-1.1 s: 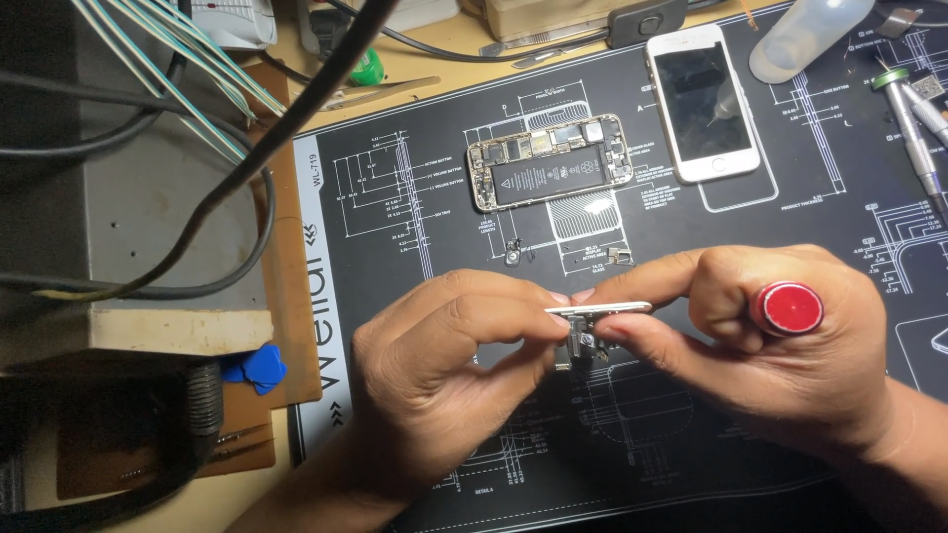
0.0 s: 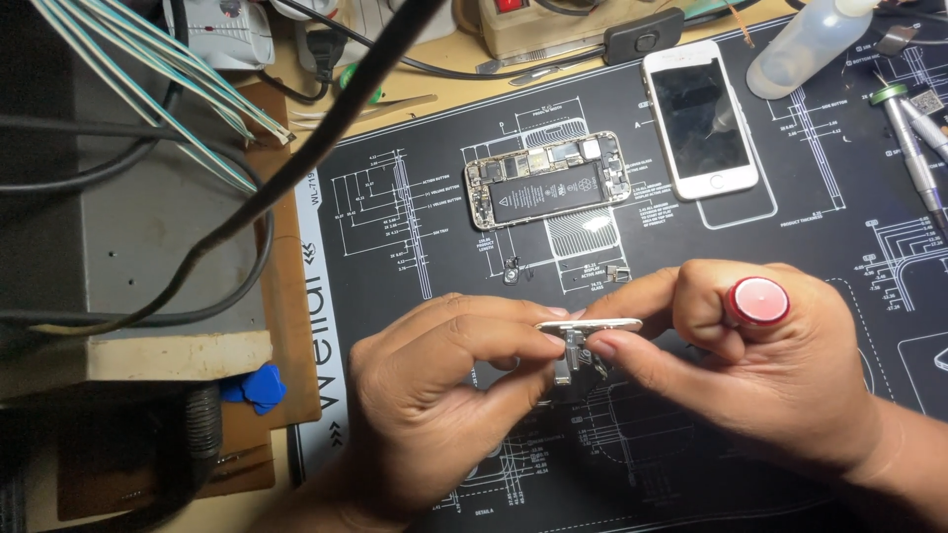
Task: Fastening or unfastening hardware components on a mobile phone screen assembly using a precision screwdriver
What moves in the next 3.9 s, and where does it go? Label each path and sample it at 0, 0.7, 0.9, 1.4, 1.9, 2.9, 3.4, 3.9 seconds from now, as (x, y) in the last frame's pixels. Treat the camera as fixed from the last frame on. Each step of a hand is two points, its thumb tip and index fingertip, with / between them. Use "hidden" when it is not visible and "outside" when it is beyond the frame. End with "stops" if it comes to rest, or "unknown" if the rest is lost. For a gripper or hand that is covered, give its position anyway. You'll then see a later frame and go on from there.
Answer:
precision screwdriver with red cap: (754, 303) (762, 320) (763, 307) (765, 311) (766, 312) (787, 302) (755, 272) (733, 270)
left hand: (566, 356)/(560, 349) (574, 361)/(559, 364) (575, 364)/(560, 367) (575, 371)/(557, 365) (570, 362)/(560, 365) (575, 368)/(563, 366) (565, 359)/(558, 347) (564, 342)/(528, 333)
right hand: (603, 342)/(732, 361) (602, 348)/(733, 364) (599, 345)/(735, 360) (601, 346)/(731, 362) (603, 348)/(738, 364) (603, 346)/(748, 362) (609, 338)/(746, 343) (605, 329)/(732, 341)

